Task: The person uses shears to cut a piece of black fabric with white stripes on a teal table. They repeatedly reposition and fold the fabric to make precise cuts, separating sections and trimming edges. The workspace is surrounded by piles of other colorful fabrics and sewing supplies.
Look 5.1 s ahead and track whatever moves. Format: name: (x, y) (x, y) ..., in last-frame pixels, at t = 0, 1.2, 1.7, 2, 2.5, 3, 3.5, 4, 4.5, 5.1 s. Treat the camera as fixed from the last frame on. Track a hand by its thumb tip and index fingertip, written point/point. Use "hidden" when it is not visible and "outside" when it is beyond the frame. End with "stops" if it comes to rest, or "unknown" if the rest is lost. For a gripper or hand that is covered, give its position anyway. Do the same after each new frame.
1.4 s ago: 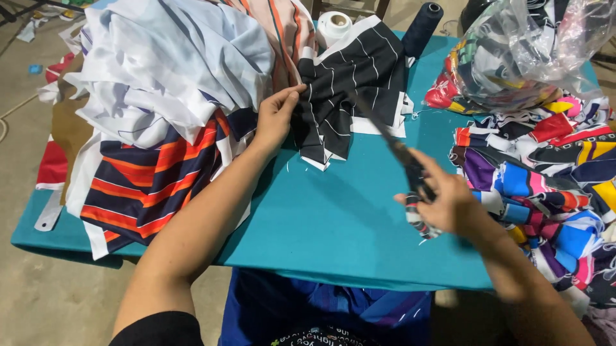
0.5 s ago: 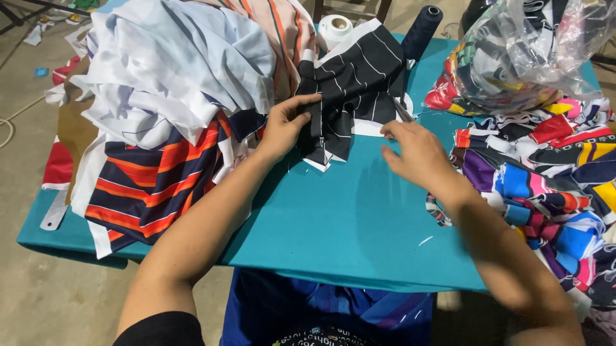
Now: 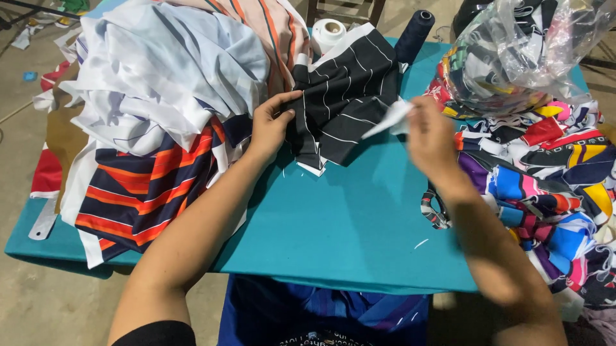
black fabric with white stripes: (345, 94) (353, 124) (355, 125) (357, 129) (372, 130) (367, 123) (362, 118) (363, 119) (364, 111) (355, 104)
left hand: (294, 111)/(303, 90) (320, 155)/(340, 137) (317, 163)/(320, 149) (359, 99)/(353, 95) (382, 81)/(382, 68) (328, 107)/(325, 97) (314, 87)/(316, 89) (369, 75)/(362, 56) (364, 36)/(363, 18) (299, 53)/(312, 31)
right hand: (409, 110)/(402, 109) (370, 141)/(361, 137) (361, 137)/(360, 147) (376, 125)/(372, 122) (406, 116)/(407, 115) (408, 115)/(410, 106) (405, 111)/(408, 95) (405, 109)/(410, 101) (407, 110)/(411, 103) (398, 128)/(393, 125)

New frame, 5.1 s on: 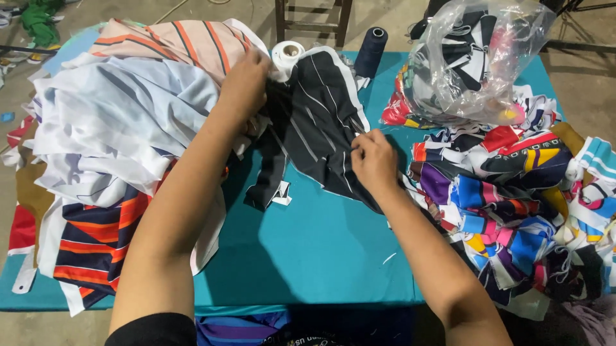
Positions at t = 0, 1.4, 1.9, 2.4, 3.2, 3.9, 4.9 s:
large black shears with cloth-wrapped handle: hidden (379, 144) (397, 126) (295, 152) (309, 173) (374, 157) (390, 126)
black fabric with white stripes: (318, 130) (328, 135) (331, 142) (318, 127) (318, 127) (324, 146) (350, 163)
left hand: (257, 87)/(267, 66) (323, 182)/(323, 163) (323, 189)/(325, 165) (323, 188)/(348, 175) (328, 186)/(332, 172) (296, 142)/(296, 135) (308, 154)/(302, 138)
right hand: (360, 149)/(355, 147) (370, 149)/(386, 144) (385, 119)/(385, 120) (277, 155)/(291, 153) (346, 221)/(339, 189) (360, 191)/(374, 171) (372, 165)/(388, 149)

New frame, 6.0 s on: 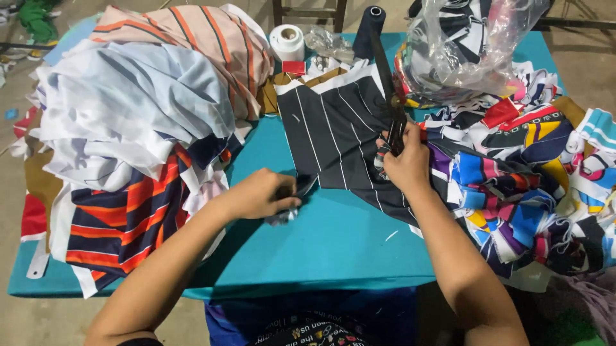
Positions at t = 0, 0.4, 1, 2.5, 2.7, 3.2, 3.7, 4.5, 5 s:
large black shears with cloth-wrapped handle: (395, 108) (392, 108) (387, 109) (353, 143) (358, 141) (356, 179) (348, 227) (344, 228) (331, 215)
black fabric with white stripes: (346, 139) (345, 144) (341, 142) (344, 141) (343, 140) (350, 145) (352, 149) stops
left hand: (299, 202)/(291, 201) (300, 159)/(280, 150) (302, 154)/(292, 151) (317, 161)/(321, 159) (317, 166)/(327, 163) (309, 158)/(319, 147) (307, 155)/(312, 140) (308, 159)/(310, 134) (310, 171)/(311, 129)
right hand: (376, 144)/(396, 129) (373, 145)/(391, 131) (371, 147)/(388, 131) (340, 183)/(353, 164) (348, 185)/(362, 164) (360, 224)/(347, 191) (366, 284)/(343, 240) (374, 268)/(348, 238) (342, 253)/(327, 229)

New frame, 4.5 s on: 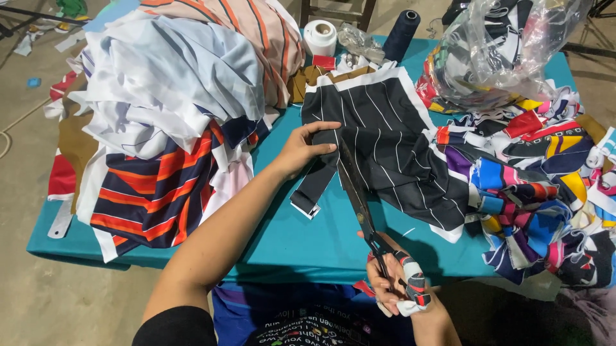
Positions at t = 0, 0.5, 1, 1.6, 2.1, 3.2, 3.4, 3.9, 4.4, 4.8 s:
large black shears with cloth-wrapped handle: (364, 219) (354, 204) (347, 197) (344, 196) (344, 196) (342, 196) (344, 192) (342, 189) (338, 190) (337, 181)
left hand: (336, 148)/(340, 125) (338, 160)/(342, 121) (334, 160)/(336, 111) (335, 162)/(337, 111) (330, 145)/(334, 116) (325, 142)/(330, 113) (327, 149)/(332, 112) (325, 154)/(327, 108) (324, 142)/(325, 109) (326, 148)/(321, 100)
right hand: (391, 260)/(367, 229) (364, 240)/(349, 217) (344, 233)/(341, 205) (337, 229)/(333, 213) (342, 233)/(336, 217) (342, 234)/(335, 216) (343, 230)/(337, 213) (338, 221)/(334, 209) (335, 224)/(330, 211) (334, 213)/(330, 202)

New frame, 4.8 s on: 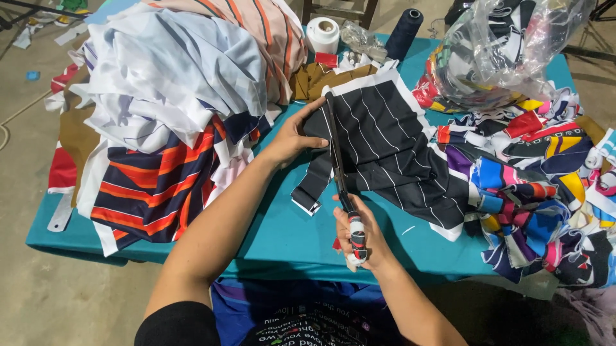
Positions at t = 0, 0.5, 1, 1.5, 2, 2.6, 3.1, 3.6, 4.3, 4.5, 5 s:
large black shears with cloth-wrapped handle: (340, 179) (340, 181) (340, 184) (339, 182) (356, 206) (378, 107) (373, 110) (358, 110) (362, 107) (358, 107) (372, 101)
black fabric with white stripes: (382, 144) (382, 144) (383, 145) (382, 145) (380, 146) (363, 142) (368, 147) (369, 149) (379, 145) stops
left hand: (328, 145)/(324, 98) (329, 150)/(325, 100) (327, 142)/(327, 103) (327, 145)/(324, 98) (308, 124)/(314, 90) (314, 133)/(321, 109) (306, 134)/(325, 123) (312, 129)/(320, 108) (323, 135)/(327, 104) (315, 136)/(327, 104) (311, 126)/(319, 117)
right hand: (336, 210)/(332, 199) (335, 212)/(332, 202) (336, 217)/(333, 205) (333, 214)/(331, 202) (355, 250)/(352, 223) (368, 156)/(388, 111) (391, 150)/(386, 111) (370, 153)/(370, 122) (371, 154)/(371, 124) (372, 151)/(374, 120) (380, 148)/(385, 120)

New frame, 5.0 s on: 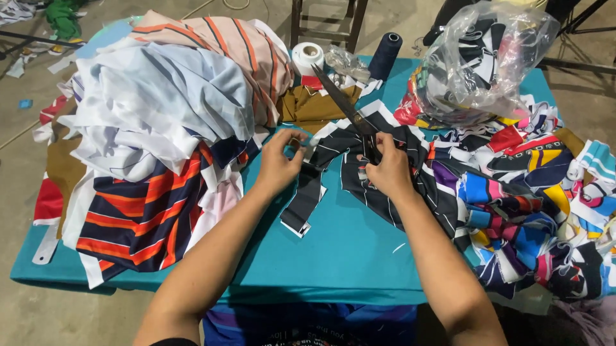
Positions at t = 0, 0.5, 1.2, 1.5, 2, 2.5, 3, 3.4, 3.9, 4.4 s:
large black shears with cloth-wrapped handle: (358, 121) (363, 122) (375, 116) (373, 116) (382, 113) (375, 118) (354, 127) (363, 122) (359, 123) (367, 129)
left hand: (298, 148)/(306, 140) (319, 162)/(319, 153) (316, 154)/(308, 144) (306, 123)/(305, 113) (349, 146)/(355, 129) (324, 153)/(306, 146) (326, 145)/(309, 145) (334, 150)/(324, 112) (328, 143)/(338, 133) (324, 142)/(328, 120)
right hand: (368, 166)/(371, 139) (368, 166)/(373, 137) (367, 155)/(383, 135) (362, 154)/(380, 137) (365, 150)/(384, 135) (371, 159)/(386, 140) (350, 164)/(362, 138) (352, 160)/(368, 141) (351, 161)/(366, 138) (367, 167)/(359, 145)

